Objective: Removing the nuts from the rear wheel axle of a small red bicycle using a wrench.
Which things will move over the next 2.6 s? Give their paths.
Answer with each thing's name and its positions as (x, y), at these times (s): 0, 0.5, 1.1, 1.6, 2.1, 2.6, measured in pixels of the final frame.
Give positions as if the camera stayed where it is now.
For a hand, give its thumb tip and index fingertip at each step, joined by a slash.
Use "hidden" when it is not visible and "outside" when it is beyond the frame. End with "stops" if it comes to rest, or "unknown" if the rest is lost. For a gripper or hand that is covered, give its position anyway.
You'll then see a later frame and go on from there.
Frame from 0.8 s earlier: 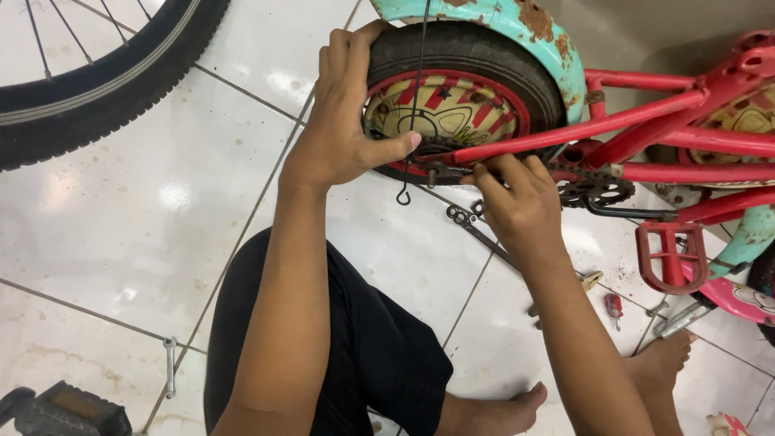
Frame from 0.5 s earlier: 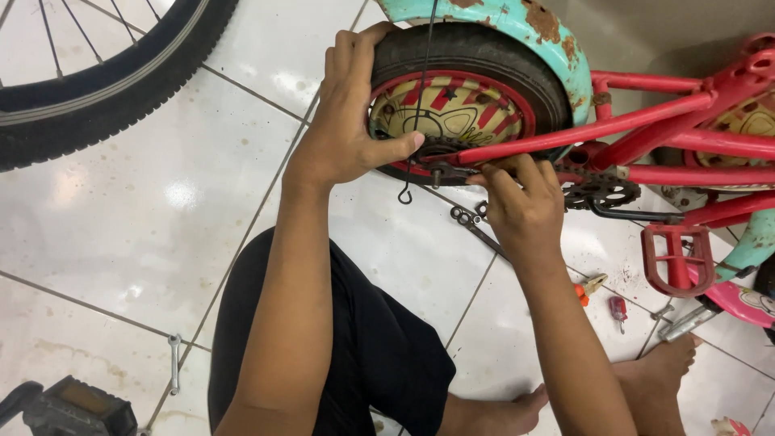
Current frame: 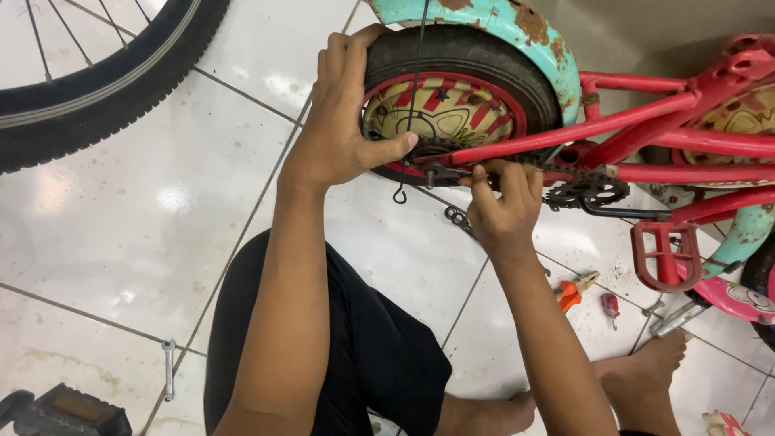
right hand: (476, 165)/(479, 175) (440, 177)/(472, 168) (446, 174)/(473, 166) (450, 168)/(476, 163) (478, 168)/(475, 159) (479, 176)/(474, 161)

